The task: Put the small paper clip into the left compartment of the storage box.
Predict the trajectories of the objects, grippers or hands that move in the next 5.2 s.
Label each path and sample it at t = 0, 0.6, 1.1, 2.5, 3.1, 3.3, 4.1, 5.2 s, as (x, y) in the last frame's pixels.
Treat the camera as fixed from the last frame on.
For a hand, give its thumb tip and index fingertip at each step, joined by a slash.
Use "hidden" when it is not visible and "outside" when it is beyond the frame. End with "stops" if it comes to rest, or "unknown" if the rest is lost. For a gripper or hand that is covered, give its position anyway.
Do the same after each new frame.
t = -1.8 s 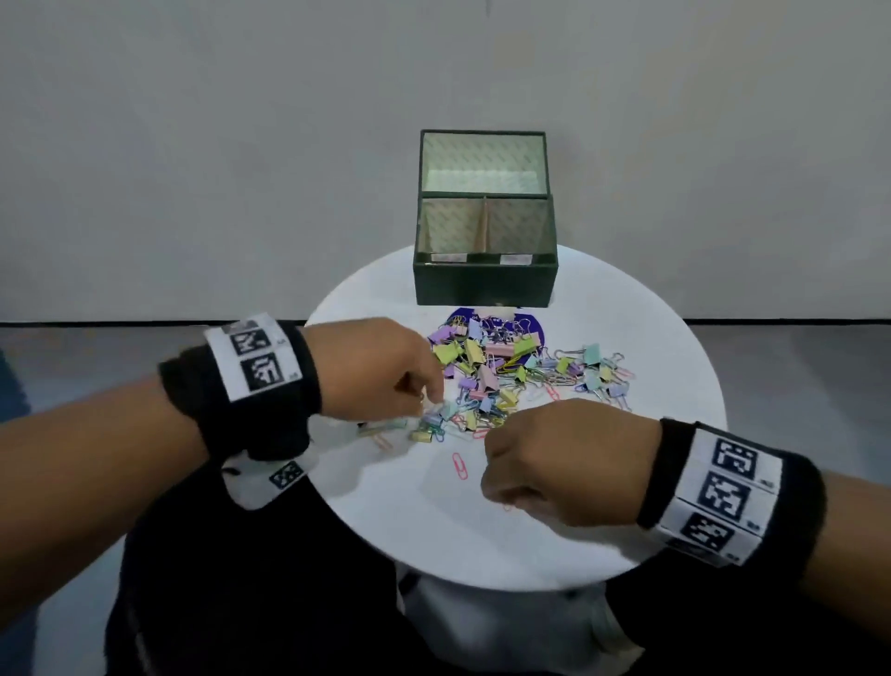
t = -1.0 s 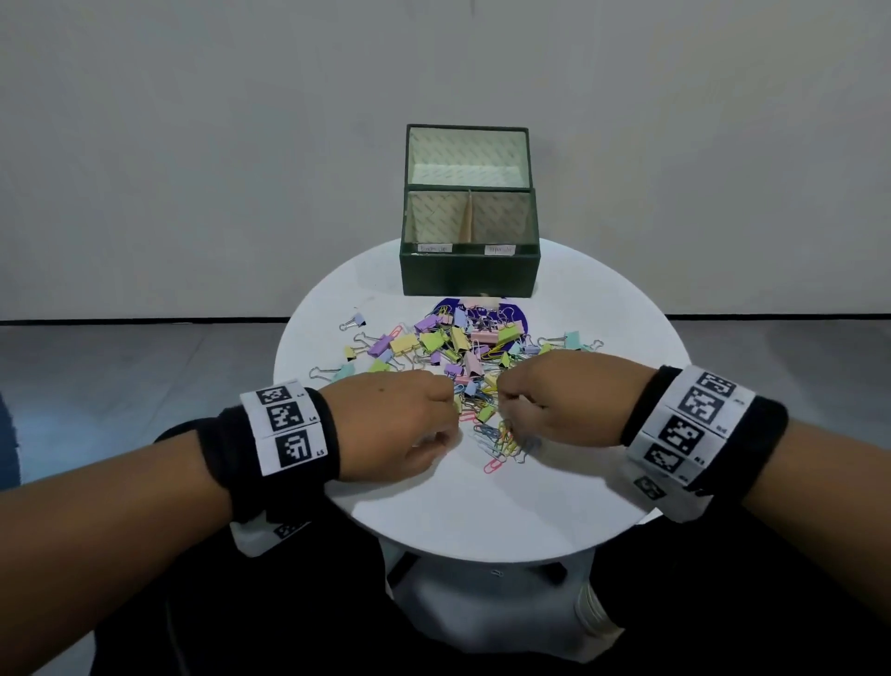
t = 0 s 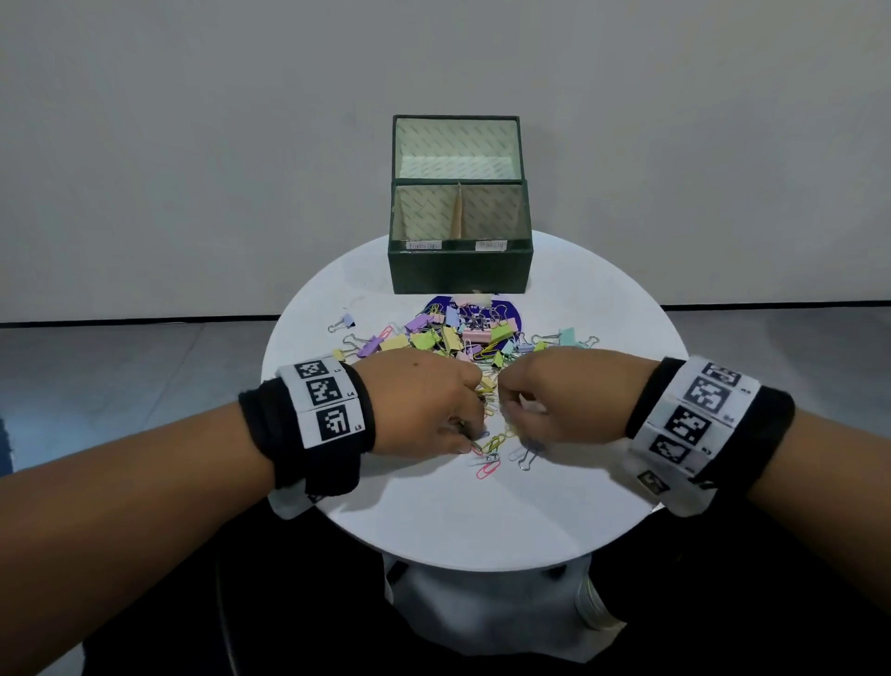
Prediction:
blue and pink paper clips: hidden (476, 392) (489, 255) hidden hidden hidden hidden hidden
left hand: (480, 444)/(484, 438) (470, 385)/(464, 386) (480, 246)/(476, 264) (337, 333)/(375, 330) (367, 327)/(369, 329) (368, 332)/(377, 324) (379, 315)/(381, 311) (412, 317)/(444, 311)
right hand: (511, 405)/(521, 415) (526, 388)/(531, 384) (562, 405)/(556, 409) (462, 259)/(445, 269) (391, 323)/(371, 327) (399, 323)/(390, 328) (422, 315)/(428, 314) (527, 317)/(529, 325)

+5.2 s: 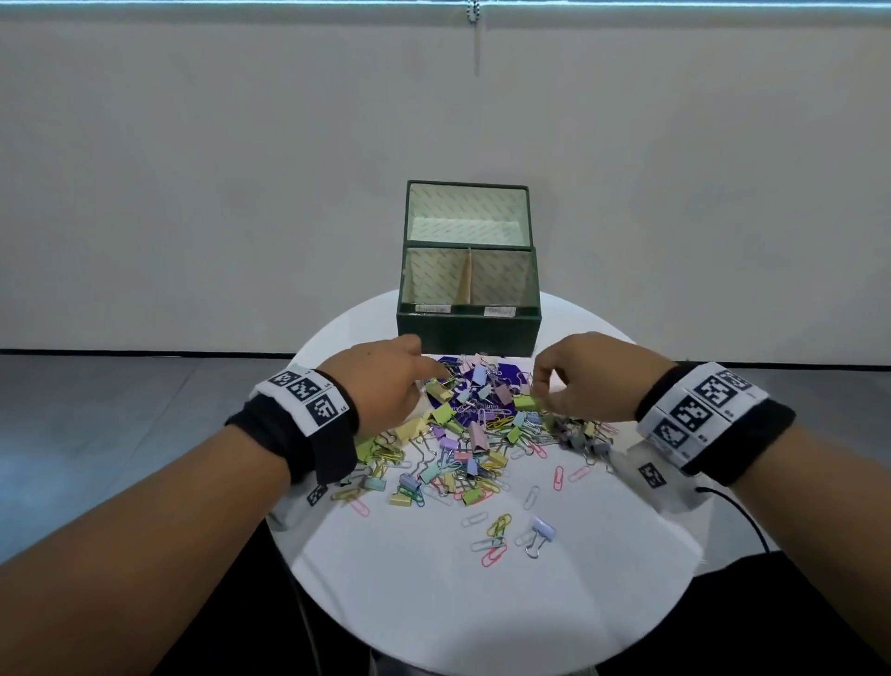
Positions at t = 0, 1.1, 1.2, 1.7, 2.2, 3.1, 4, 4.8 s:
bunch of pale paper clips: hidden (556, 377) (550, 363) (501, 284) hidden hidden hidden hidden
left hand: (420, 382)/(452, 376) (497, 496)/(501, 483) (501, 493)/(492, 492) (495, 346)/(483, 358) (494, 274)/(502, 254) (559, 461)/(546, 460) (532, 469)/(519, 467) (544, 417)/(565, 435)
right hand: (536, 388)/(538, 396) (553, 381)/(562, 390) (550, 358)/(558, 369) (513, 276)/(499, 262) (606, 400)/(593, 407) (621, 422)/(606, 426) (594, 396)/(597, 406) (607, 428)/(587, 427)

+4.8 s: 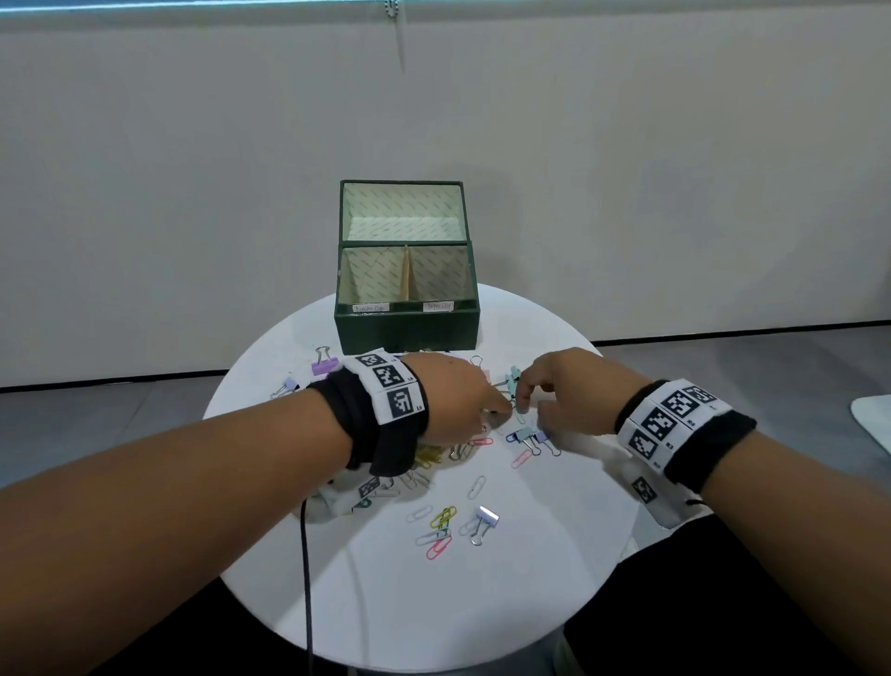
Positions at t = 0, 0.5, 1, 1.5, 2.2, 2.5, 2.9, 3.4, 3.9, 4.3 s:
pink paper clip: (522, 457) (522, 457) (522, 457) (522, 457) (522, 457) (505, 445) (481, 428) (449, 404) hidden hidden
left hand: (481, 409)/(505, 424) (500, 414)/(506, 423) (484, 409)/(469, 420) (416, 261)/(428, 258) (321, 462)/(349, 461) (306, 489)/(321, 481) (315, 509)/(325, 488) (290, 444)/(296, 437) (320, 502)/(342, 496) (313, 443)/(311, 459)
right hand: (545, 413)/(525, 415) (528, 416)/(517, 413) (526, 401)/(532, 403) (527, 373)/(526, 383) (448, 315)/(408, 305) (514, 447)/(496, 441) (516, 445)/(524, 453) (453, 412)/(438, 416) (412, 454)/(415, 458) (416, 426)/(436, 429)

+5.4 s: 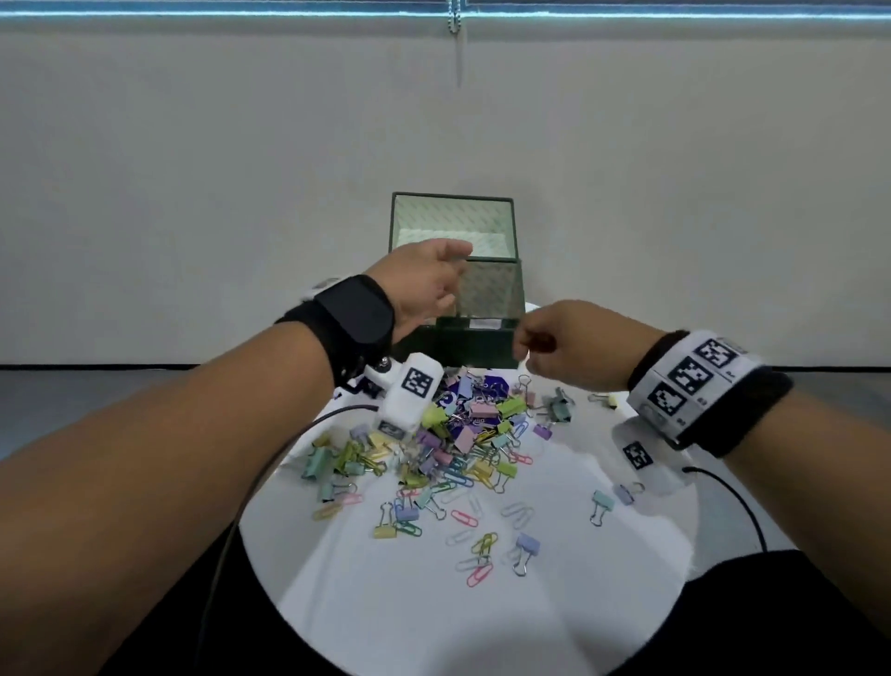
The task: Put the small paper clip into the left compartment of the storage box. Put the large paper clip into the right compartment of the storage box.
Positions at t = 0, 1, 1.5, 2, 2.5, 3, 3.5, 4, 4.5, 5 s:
white paper clip: hidden hidden hidden hidden hidden hidden (471, 549) (477, 286) hidden hidden
left hand: (452, 292)/(477, 256) (344, 515)/(357, 495) (334, 475)/(328, 481) (333, 519)/(327, 505) (369, 498)/(398, 500) (421, 534)/(435, 522) (454, 567)/(458, 528) (453, 501)/(447, 503) (462, 286)/(460, 293) (494, 259)/(502, 248)
right hand: (528, 354)/(521, 364) (535, 442)/(544, 454) (572, 477)/(561, 477) (529, 436)/(545, 456) (554, 489)/(548, 484) (506, 494)/(503, 488) (489, 542)/(493, 547) (491, 290)/(487, 295) (547, 349)/(526, 359) (519, 336)/(513, 279)

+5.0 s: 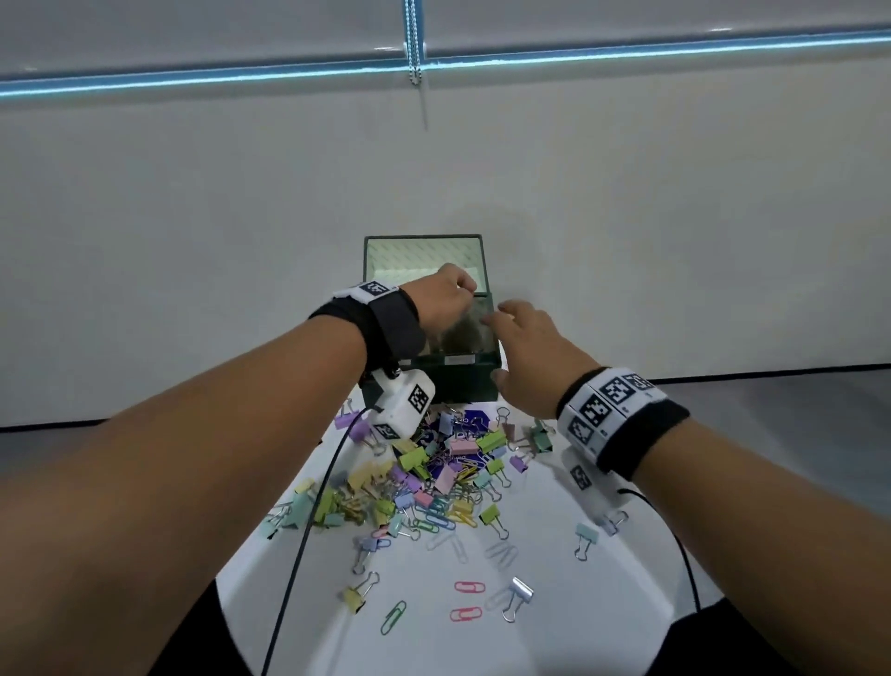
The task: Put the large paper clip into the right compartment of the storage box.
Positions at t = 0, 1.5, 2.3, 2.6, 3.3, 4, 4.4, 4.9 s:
left hand: (462, 298)/(471, 285) (381, 361)/(394, 349) (398, 347)/(401, 344) (401, 343)/(399, 336) (373, 380)/(372, 367) (462, 314)/(458, 317) (414, 342)/(420, 340) (401, 484)/(408, 485)
right hand: (493, 371)/(483, 316) (478, 341)/(491, 302) (474, 343)/(485, 302) (473, 344)/(485, 300) (476, 343)/(488, 303) (478, 343)/(494, 303) (473, 336)/(490, 308) (494, 442)/(484, 457)

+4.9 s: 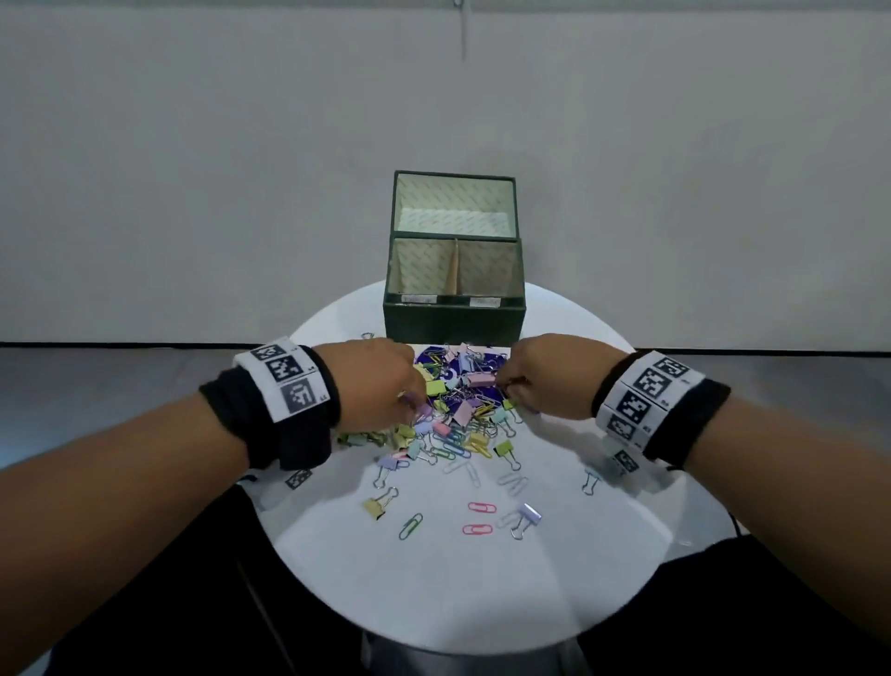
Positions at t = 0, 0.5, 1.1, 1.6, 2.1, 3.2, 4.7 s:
left hand: (422, 412)/(428, 415) (439, 446)/(444, 436) (448, 453)/(456, 442) (434, 438)/(426, 439) (440, 343)/(434, 344) (427, 404)/(450, 391) (395, 377)/(410, 339)
right hand: (513, 382)/(501, 396) (496, 397)/(484, 406) (524, 337)/(511, 320) (505, 405)/(509, 410) (493, 367)/(507, 373) (495, 384)/(498, 389) (494, 424)/(494, 424)

